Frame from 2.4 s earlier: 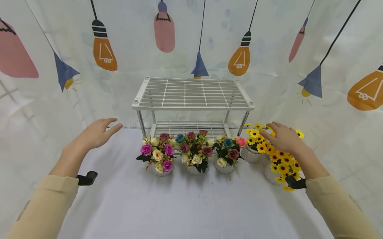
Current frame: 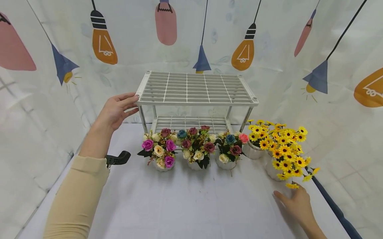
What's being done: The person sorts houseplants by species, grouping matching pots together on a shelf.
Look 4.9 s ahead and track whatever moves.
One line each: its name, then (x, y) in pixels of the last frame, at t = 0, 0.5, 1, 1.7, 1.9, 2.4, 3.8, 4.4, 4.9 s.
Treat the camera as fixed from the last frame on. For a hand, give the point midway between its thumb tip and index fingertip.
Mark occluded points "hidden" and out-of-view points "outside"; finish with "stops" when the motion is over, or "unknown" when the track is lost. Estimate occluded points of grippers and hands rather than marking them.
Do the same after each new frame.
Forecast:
tall yellow sunflowers in white pot: (285, 163) (285, 163) (285, 163) (284, 163) (285, 162) (290, 161) (281, 109) (260, 77) (231, 64)

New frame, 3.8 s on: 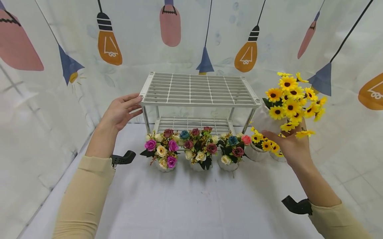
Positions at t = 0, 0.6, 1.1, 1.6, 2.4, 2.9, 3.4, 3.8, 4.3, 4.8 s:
tall yellow sunflowers in white pot: (284, 110) (263, 78) (234, 65) (206, 59) (167, 59) (156, 62) (162, 65) stops
right hand: (268, 119) (250, 93) (222, 81) (199, 74) (167, 74) (154, 76) (158, 79) (173, 83) (190, 89) (220, 100)

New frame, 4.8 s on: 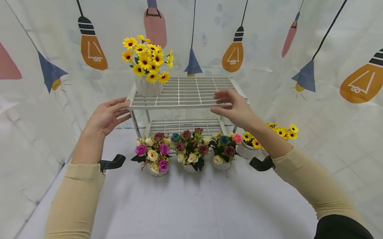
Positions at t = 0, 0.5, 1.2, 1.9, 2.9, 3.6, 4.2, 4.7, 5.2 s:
right hand: (207, 101) (231, 120) (248, 157) (265, 163) (268, 149) (269, 150) (272, 151) (275, 149) (281, 143)

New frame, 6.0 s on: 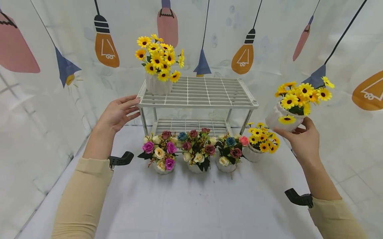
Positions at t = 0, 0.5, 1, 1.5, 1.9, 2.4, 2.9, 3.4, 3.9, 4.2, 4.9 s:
yellow sunflowers with drooping bloom in white pot: (293, 106) (279, 88) (253, 74) (224, 68) (208, 67) (197, 66) stops
right hand: (283, 120) (266, 103) (242, 91) (218, 84) (203, 83) (194, 81) (193, 83) (205, 88) (224, 101) (239, 109) (254, 148)

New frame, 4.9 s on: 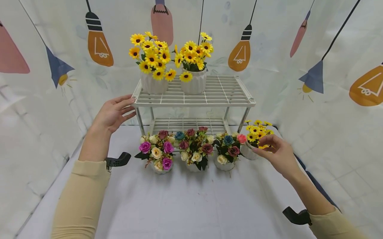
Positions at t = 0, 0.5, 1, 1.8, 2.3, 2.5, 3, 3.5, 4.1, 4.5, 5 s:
short yellow sunflowers in white pot: (255, 140) (255, 140) (255, 140) (255, 140) (255, 140) (256, 139) (256, 139) (262, 139) (280, 122) (290, 104) (278, 76)
right hand: (252, 146) (248, 166) (254, 159) (248, 152) (249, 151) (250, 150) (251, 150) (255, 149) (268, 133) (275, 116) (264, 92)

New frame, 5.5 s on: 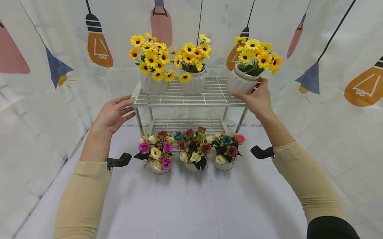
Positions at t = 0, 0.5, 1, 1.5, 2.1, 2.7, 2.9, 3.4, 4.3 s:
short yellow sunflowers in white pot: (250, 66) (234, 64) (228, 68) stops
right hand: (241, 84) (227, 80) (221, 82) (223, 82) (243, 105) (247, 139) (242, 149) (229, 162) (220, 161)

